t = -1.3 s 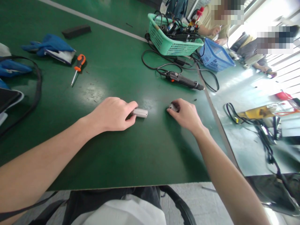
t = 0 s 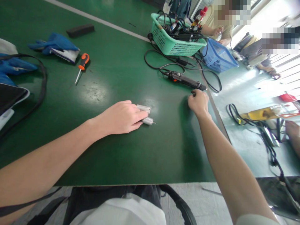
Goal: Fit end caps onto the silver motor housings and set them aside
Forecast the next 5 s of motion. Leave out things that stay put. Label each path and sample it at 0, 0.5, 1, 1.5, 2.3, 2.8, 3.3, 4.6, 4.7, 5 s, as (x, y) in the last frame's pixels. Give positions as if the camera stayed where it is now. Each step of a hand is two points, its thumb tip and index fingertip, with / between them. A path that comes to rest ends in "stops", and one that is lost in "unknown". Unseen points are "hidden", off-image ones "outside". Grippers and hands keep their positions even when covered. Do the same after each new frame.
short silver motor with shaft: (148, 121) (144, 122) (143, 122) (144, 121) (153, 123) (154, 123) (153, 123) stops
small dark end cap: (193, 94) (196, 91) (166, 117) (141, 133) (141, 123) (142, 122) stops
left hand: (140, 120)/(140, 120) (137, 119)/(142, 120) (138, 120)/(143, 119) (139, 118)/(142, 117) (140, 126)/(135, 125) (139, 123)/(136, 124) stops
right hand: (192, 96)/(191, 93) (194, 94)/(193, 94) (166, 118)/(164, 119) (154, 123)/(143, 123) (154, 127)/(150, 123) (153, 127)/(150, 121) (151, 127)/(149, 122) (148, 128)/(146, 121) stops

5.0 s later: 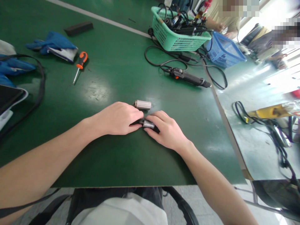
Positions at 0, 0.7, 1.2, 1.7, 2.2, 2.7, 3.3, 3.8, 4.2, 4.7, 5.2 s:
long silver cylindrical motor: (143, 105) (143, 105) (143, 105) (143, 105) (143, 105) (146, 112) (148, 116) stops
short silver motor with shaft: (149, 124) (146, 125) (143, 120) (207, 106) (210, 109) stops
small dark end cap: (142, 122) (142, 125) (139, 120) (202, 105) (203, 106) stops
left hand: (140, 124)/(137, 122) (135, 123)/(131, 123) (133, 120)/(128, 121) (133, 119)/(128, 121) (134, 109)/(132, 100) (139, 115)/(138, 109) (138, 116)/(135, 115) (137, 116)/(134, 114) (137, 116)/(133, 115) (135, 115)/(130, 115) (135, 116)/(131, 117)
right hand: (147, 128)/(144, 122) (146, 127)/(140, 123) (146, 126)/(139, 123) (202, 109)/(200, 106) (203, 104)/(205, 97) (141, 115)/(141, 109) (143, 119)/(141, 113) stops

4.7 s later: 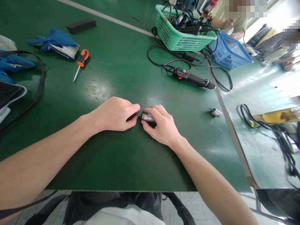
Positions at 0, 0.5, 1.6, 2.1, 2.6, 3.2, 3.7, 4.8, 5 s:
long silver cylindrical motor: (149, 117) (149, 117) (148, 117) (147, 114) (192, 92) (211, 108) (169, 104) (149, 103) (149, 102)
short silver motor with shaft: (216, 112) (216, 112) (216, 112) (216, 112) (213, 114) (212, 114) (168, 110) (149, 115) (151, 121)
small dark end cap: (210, 111) (210, 111) (210, 111) (210, 111) hidden hidden hidden (142, 114) (145, 119)
left hand: (135, 116)/(131, 116) (136, 116)/(131, 117) (136, 115)/(132, 116) (138, 117)/(135, 112) (137, 117)/(133, 114) (137, 117)/(133, 114) (135, 111)/(131, 112) (134, 106)/(144, 100) (136, 107)/(144, 101)
right hand: (144, 121)/(142, 115) (145, 121)/(142, 114) (145, 120)/(142, 113) (147, 121)/(137, 118) (188, 94)/(183, 90) (215, 108)/(210, 102) (174, 105)/(166, 99) (149, 118)/(148, 115) (151, 125)/(151, 121)

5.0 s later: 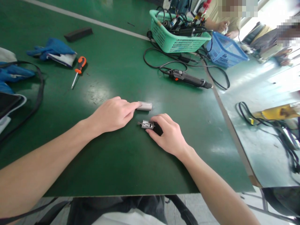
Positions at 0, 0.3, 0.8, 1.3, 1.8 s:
left hand: (133, 110)/(141, 104) (133, 111)/(140, 105) (137, 122)/(132, 123) stops

